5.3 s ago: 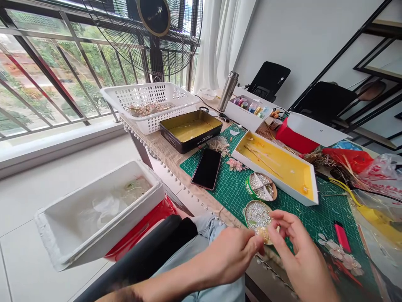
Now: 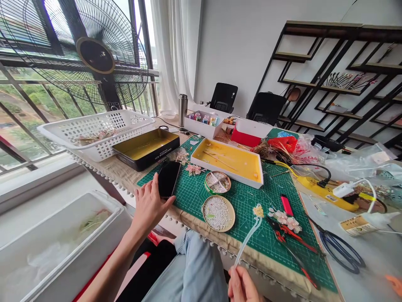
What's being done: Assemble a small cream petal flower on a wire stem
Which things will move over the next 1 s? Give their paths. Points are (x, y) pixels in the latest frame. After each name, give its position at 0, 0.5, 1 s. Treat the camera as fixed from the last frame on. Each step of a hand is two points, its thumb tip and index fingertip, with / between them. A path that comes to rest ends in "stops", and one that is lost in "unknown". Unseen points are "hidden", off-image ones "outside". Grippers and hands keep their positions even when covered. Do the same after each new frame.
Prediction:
left hand: (172, 193)/(156, 174) (200, 219)/(202, 203) (210, 261)/(224, 239)

